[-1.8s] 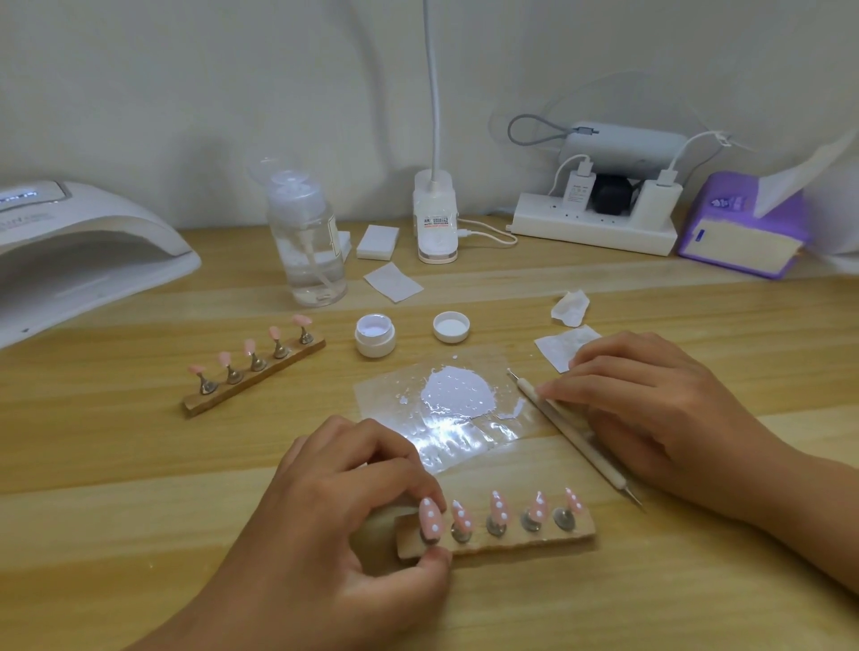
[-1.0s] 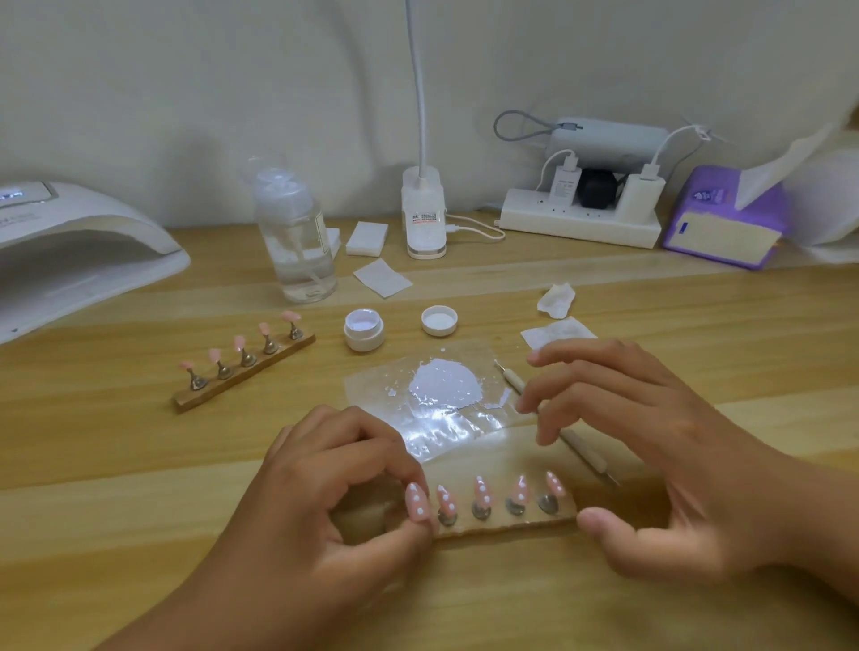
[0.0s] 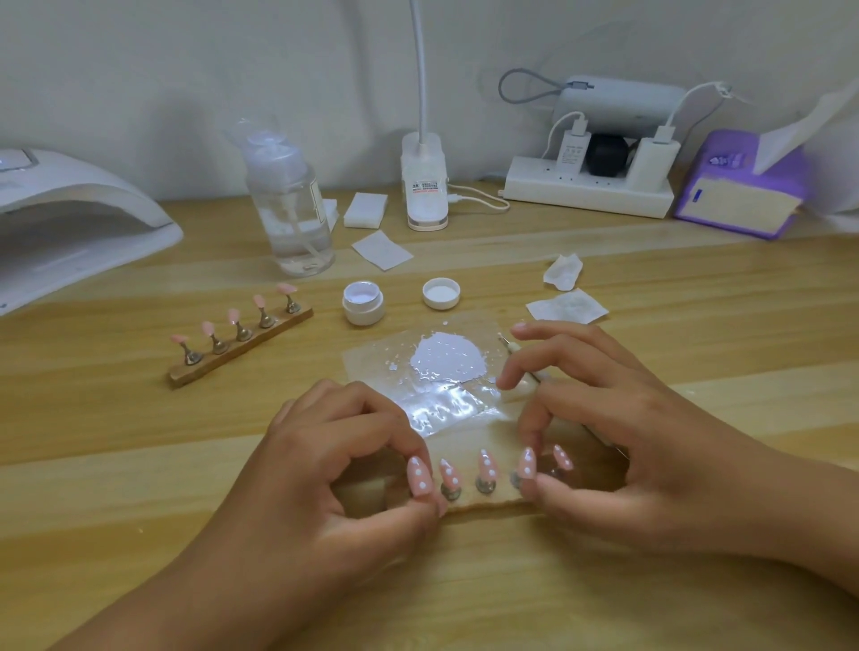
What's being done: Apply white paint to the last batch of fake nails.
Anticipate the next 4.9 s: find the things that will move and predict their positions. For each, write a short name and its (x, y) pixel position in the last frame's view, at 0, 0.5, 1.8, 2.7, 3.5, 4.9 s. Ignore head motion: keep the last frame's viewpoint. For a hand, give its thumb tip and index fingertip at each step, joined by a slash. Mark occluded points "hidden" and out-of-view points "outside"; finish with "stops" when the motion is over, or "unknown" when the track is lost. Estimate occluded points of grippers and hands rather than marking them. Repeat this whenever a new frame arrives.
polka-dot fake nail on metal holder: (450, 478) (450, 478) (453, 475) (462, 500) (391, 405) (378, 382)
crumpled white wipe: (564, 271) (564, 271) (564, 271) (564, 271) (529, 238) (434, 380)
left hand: (442, 494)/(438, 492) (446, 494)/(442, 490) (470, 489)/(462, 486) (467, 494)/(467, 498) (421, 418)/(410, 403) (388, 389)/(411, 385)
right hand: (517, 479)/(527, 465) (518, 468)/(520, 469) (535, 480)/(522, 465) (567, 391)/(526, 363) (529, 231)/(525, 225) (421, 385)/(429, 355)

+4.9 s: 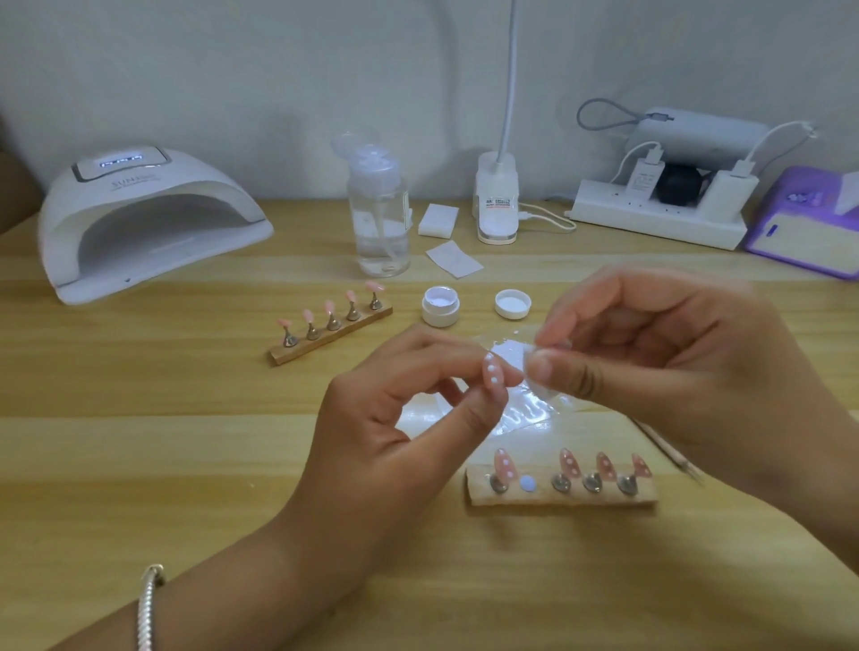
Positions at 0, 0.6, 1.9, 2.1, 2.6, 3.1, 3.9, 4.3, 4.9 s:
polka-dot fake nail on metal holder: (493, 373) (499, 382) (504, 394) (506, 395) (507, 395) (508, 397) (540, 457) (539, 461) (537, 448)
crumpled white wipe: (540, 377) (538, 393) (536, 406) (536, 406) (540, 407) (542, 407) (646, 289) (660, 309) (656, 311)
left hand: (502, 380)/(525, 378) (506, 387)/(524, 381) (508, 396)/(529, 396) (511, 398)/(533, 398) (507, 398)/(527, 397) (510, 398)/(525, 397) (563, 458)/(564, 464) (557, 475)/(554, 479) (576, 486)/(563, 452)
right hand: (542, 378)/(546, 354) (521, 380)/(523, 375) (524, 390)/(521, 392) (524, 389)/(520, 392) (527, 390)/(523, 390) (526, 389)/(527, 390) (645, 277)/(651, 282) (655, 296)/(657, 298) (653, 298)/(655, 299)

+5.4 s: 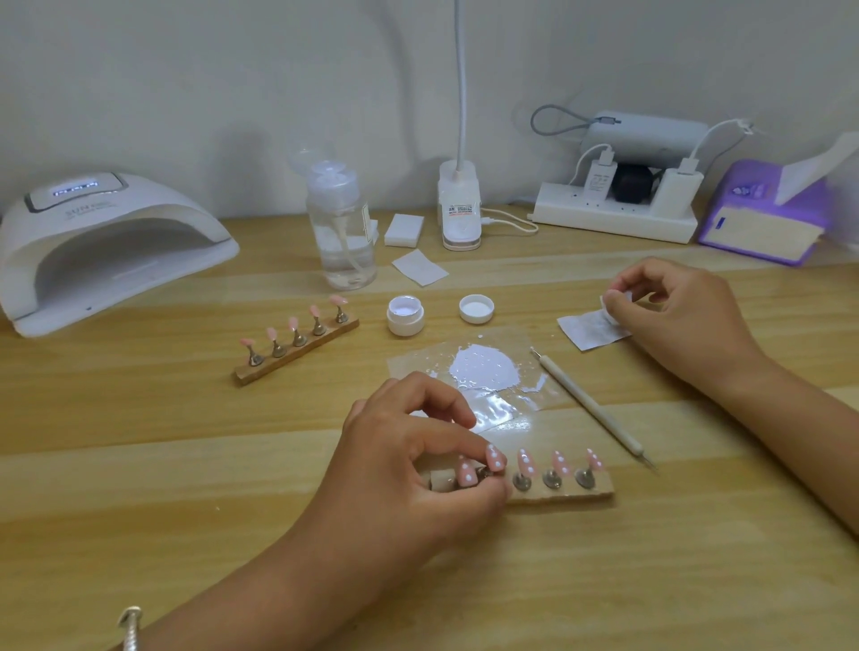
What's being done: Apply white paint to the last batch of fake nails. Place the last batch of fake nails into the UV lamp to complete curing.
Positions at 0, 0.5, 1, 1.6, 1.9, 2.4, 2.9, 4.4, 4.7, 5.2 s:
wooden stand with polka-dot nails: (522, 486) (522, 486) (529, 478) (798, 392) outside (841, 305) (844, 302) outside outside outside
left hand: (516, 487)/(517, 455) (522, 506)/(510, 460) (495, 503)/(493, 486) (790, 393)/(756, 381) (858, 327)/(823, 335) (844, 296)/(814, 295) (848, 299)/(814, 297) (793, 288)/(778, 254) (793, 288)/(781, 260) (803, 285)/(786, 259)
right hand: (607, 296)/(608, 298) (609, 292)/(603, 297) (639, 431)/(602, 388) outside outside outside outside outside outside outside

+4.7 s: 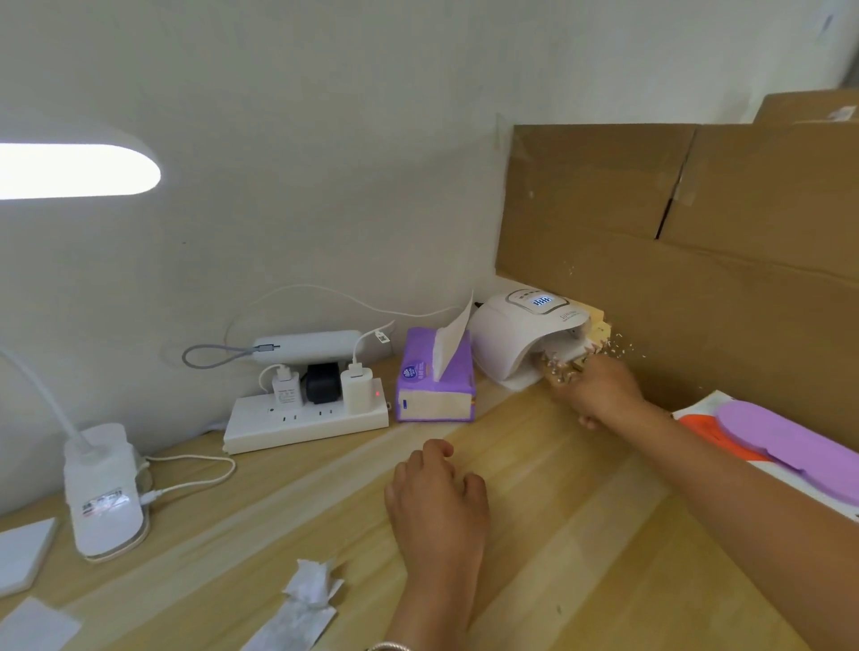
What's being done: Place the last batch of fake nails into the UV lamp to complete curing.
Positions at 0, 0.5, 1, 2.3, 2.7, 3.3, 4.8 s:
wooden stand with polka-dot nails: (560, 378) (537, 370) (532, 363) hidden hidden hidden hidden
left hand: (464, 467)/(449, 439) (470, 461)/(453, 436) (473, 460)/(456, 437) outside outside unknown
right hand: (555, 394)/(575, 405) (542, 371)/(535, 368) (562, 321)/(543, 287) unknown

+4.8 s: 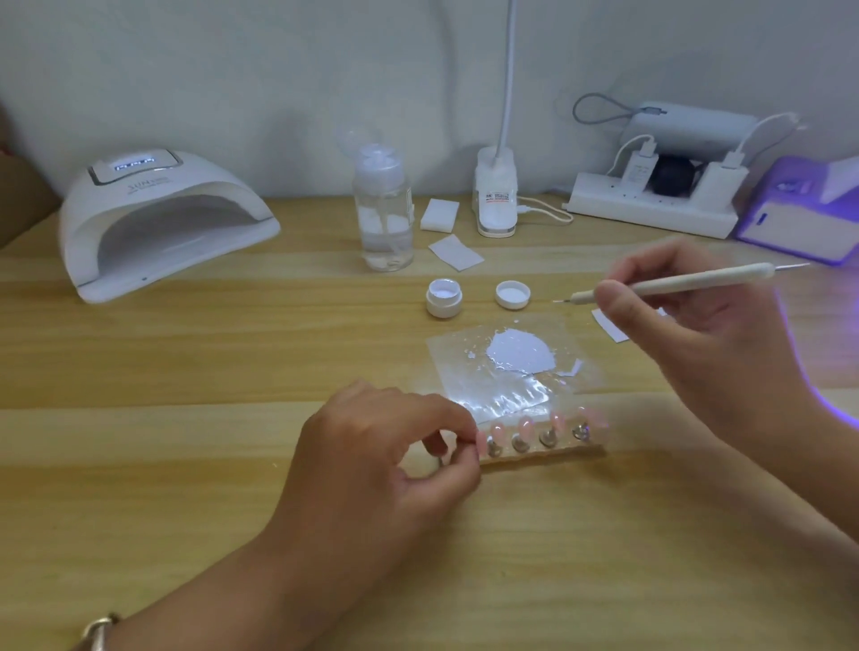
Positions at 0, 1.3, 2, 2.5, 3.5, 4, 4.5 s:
white dotting tool: (678, 283) (813, 452) (691, 470) (689, 471) (690, 465) (772, 378) (561, 281)
pink fake nail on metal holder: (468, 447) (569, 492) (557, 492) (557, 491) (554, 492) (557, 491) (460, 369)
left hand: (475, 449)/(479, 451) (577, 495)/(588, 494) (561, 500)/(568, 497) (555, 497)/(566, 493) (554, 498)/(566, 493) (571, 489)/(569, 484) (483, 391)/(481, 380)
right hand: (598, 281)/(605, 287) (607, 396)/(610, 457) (586, 392)/(595, 463) (572, 398)/(589, 464) (560, 401)/(584, 466) (656, 284)/(673, 357) (512, 274)/(534, 323)

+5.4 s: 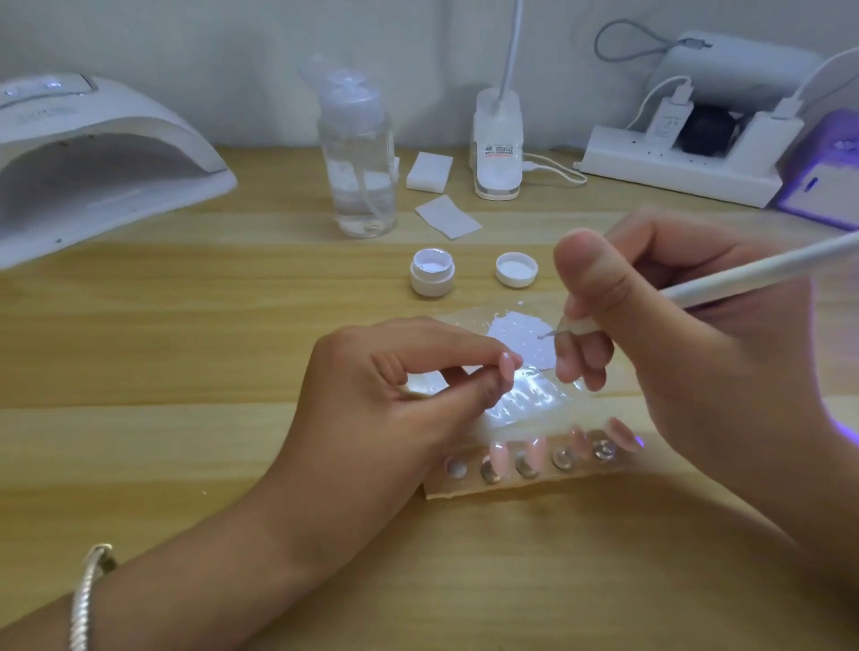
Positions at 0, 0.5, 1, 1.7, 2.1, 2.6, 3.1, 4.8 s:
white dotting tool: (718, 286) (692, 291) (669, 295) (672, 293) (674, 290) (661, 254) (626, 279) (676, 305)

